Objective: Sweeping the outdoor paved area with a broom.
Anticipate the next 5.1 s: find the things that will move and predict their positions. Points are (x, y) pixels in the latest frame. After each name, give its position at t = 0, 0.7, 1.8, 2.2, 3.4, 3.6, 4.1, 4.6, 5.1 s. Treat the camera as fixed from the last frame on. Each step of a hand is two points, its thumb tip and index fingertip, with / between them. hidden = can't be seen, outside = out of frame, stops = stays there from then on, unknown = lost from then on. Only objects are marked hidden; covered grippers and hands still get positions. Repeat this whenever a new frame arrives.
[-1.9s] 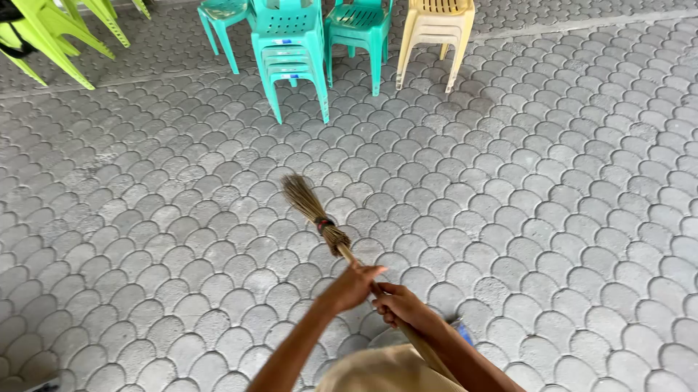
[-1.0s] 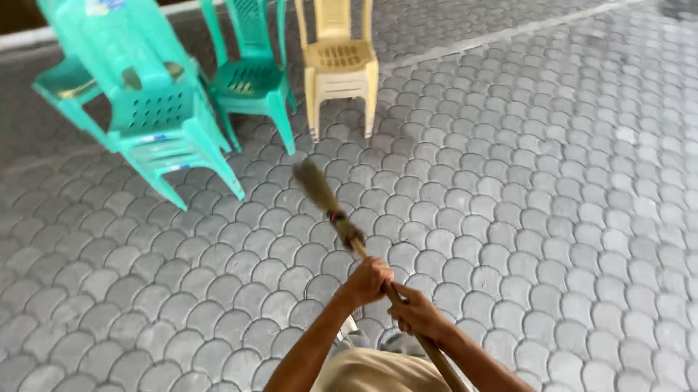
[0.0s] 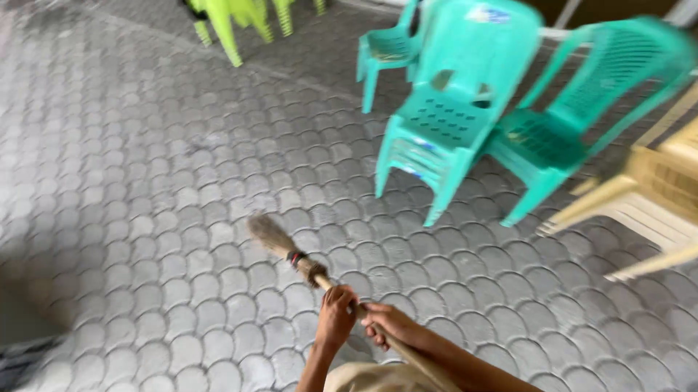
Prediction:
stick broom with long wooden handle: (333, 292) (299, 132) (218, 11) outside (187, 36) (181, 60) (262, 162) (367, 318) outside
left hand: (355, 308)/(356, 303) (243, 142)/(247, 149) (201, 15)/(201, 9) outside (212, 63)/(212, 59) (212, 87)/(210, 80) (280, 168)/(283, 166) (367, 301)/(370, 288) outside
right hand: (366, 321)/(356, 313) (310, 133)/(311, 143) (227, 14)/(225, 21) outside (135, 18)/(126, 19) (113, 44)/(102, 46) (231, 161)/(228, 158) outside outside

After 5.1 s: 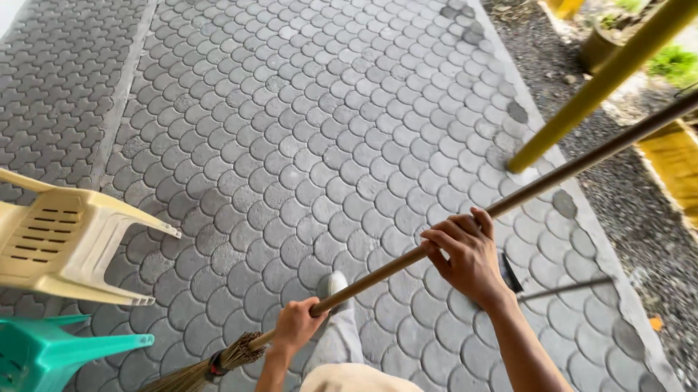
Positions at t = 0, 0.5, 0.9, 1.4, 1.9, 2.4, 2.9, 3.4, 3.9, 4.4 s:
stick broom with long wooden handle: (351, 291) (369, 115) (385, 29) outside outside outside outside outside outside outside
left hand: (325, 311)/(318, 319) (356, 127)/(353, 128) (378, 30)/(380, 28) outside outside outside outside outside outside outside
right hand: (425, 242)/(425, 236) (419, 102)/(428, 92) (408, 36)/(415, 39) outside outside outside outside outside outside outside

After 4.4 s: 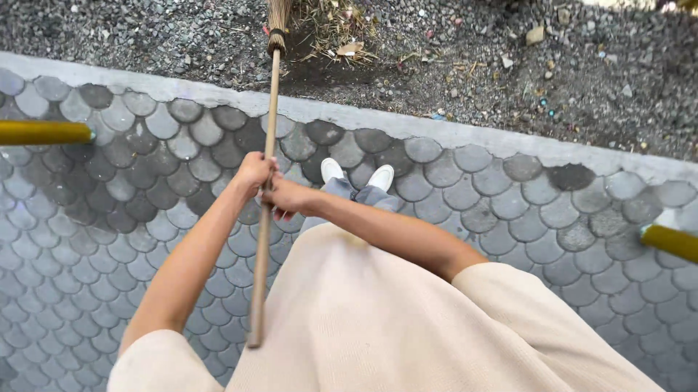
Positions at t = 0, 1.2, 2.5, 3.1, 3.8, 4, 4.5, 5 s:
stick broom with long wooden handle: (270, 142) (174, 81) (270, 64) (249, 24) outside (293, 24) outside outside
left hand: (278, 162)/(281, 170) (153, 79)/(166, 89) (259, 78)/(262, 91) (235, 21)/(241, 39) outside (276, 19)/(279, 37) outside (247, 1)/(252, 17)
right hand: (263, 197)/(263, 193) (186, 77)/(195, 82) (258, 60)/(257, 65) (247, 24)/(253, 24) outside (290, 28)/(303, 33) outside (269, 7)/(287, 11)

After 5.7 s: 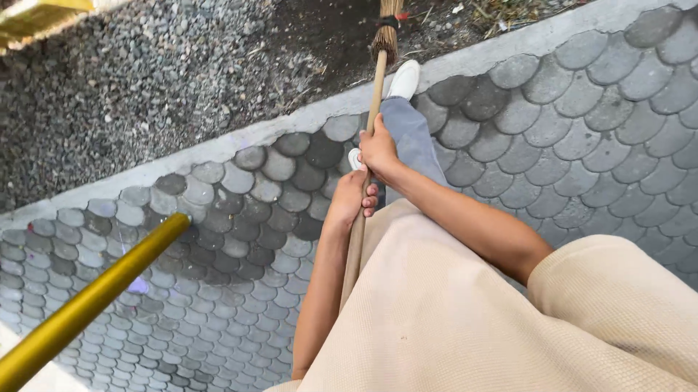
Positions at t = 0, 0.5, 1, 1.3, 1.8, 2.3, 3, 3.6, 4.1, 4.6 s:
stick broom with long wooden handle: (372, 122) (286, 225) (317, 219) (317, 230) (359, 202) (514, 165) (554, 136) (512, 128) (407, 120) (501, 70)
left hand: (364, 166)/(372, 175) (283, 256)/(294, 260) (312, 263)/(323, 266) (313, 262)/(323, 267) (353, 244)/(360, 249) (503, 206)/(505, 213) (551, 169)/(548, 176) (517, 156)/(512, 163) (416, 154)/(420, 162) (497, 111)/(498, 121)
right hand: (363, 134)/(378, 119) (281, 225)/(290, 208) (315, 229)/(325, 208) (312, 235)/(320, 219) (352, 209)/(362, 190) (496, 175)/(507, 159) (534, 141)/(531, 134) (496, 132)/(493, 126) (396, 127)/(399, 117) (485, 86)/(494, 72)

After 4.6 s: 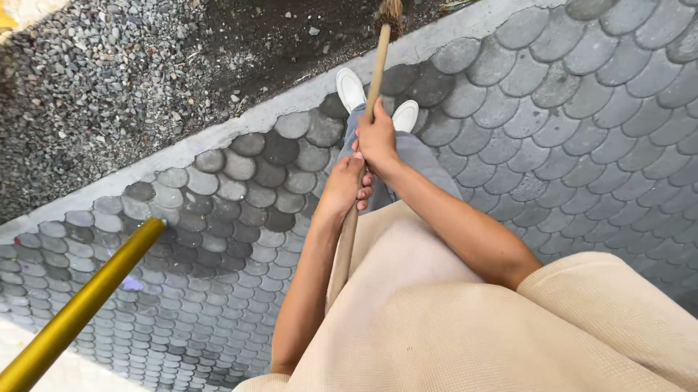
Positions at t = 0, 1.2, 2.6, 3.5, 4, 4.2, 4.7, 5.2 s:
stick broom with long wooden handle: (371, 107) (408, 32) outside (491, 97) (436, 137) (539, 105) (544, 84) (645, 60)
left hand: (359, 155)/(368, 159) (400, 71)/(407, 84) (409, 6)/(416, 23) (485, 138)/(492, 147) (447, 176)/(450, 179) (544, 141)/(545, 147) (567, 127)/(565, 132) (661, 106)/(654, 113)
right hand: (364, 119)/(377, 100) (404, 44)/(401, 38) outside (482, 96)/(487, 83) (421, 138)/(422, 121) (522, 106)/(522, 95) (523, 91)/(523, 74) (620, 68)/(621, 50)

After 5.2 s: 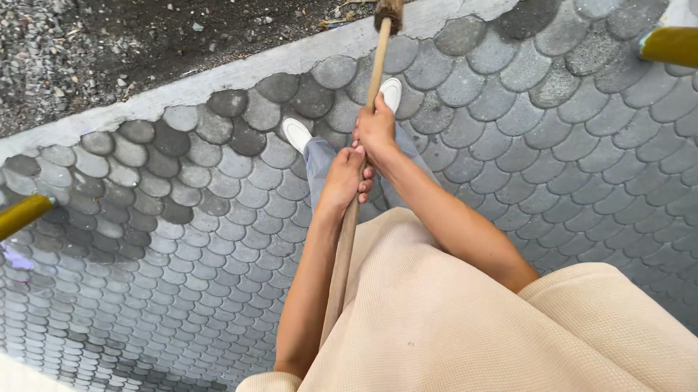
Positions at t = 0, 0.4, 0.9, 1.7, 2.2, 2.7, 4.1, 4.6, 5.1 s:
stick broom with long wooden handle: (371, 103) (362, 136) (297, 166) (278, 186) (393, 126) (365, 153) (258, 84) (428, 67) (434, 56)
left hand: (359, 148)/(365, 154) (356, 175)/(361, 180) (291, 212)/(299, 214) (280, 231)/(283, 231) (378, 179)/(381, 180) (355, 195)/(360, 198) (251, 123)/(255, 127) (415, 117)/(414, 123) (432, 89)/(433, 98)
right hand: (367, 108)/(376, 91) (358, 142)/(367, 131) (308, 152)/(292, 160) (275, 190)/(288, 170) (390, 134)/(407, 118) (362, 156)/(373, 146) (252, 86)/(257, 74) (414, 79)/(431, 70) (423, 64)/(423, 55)

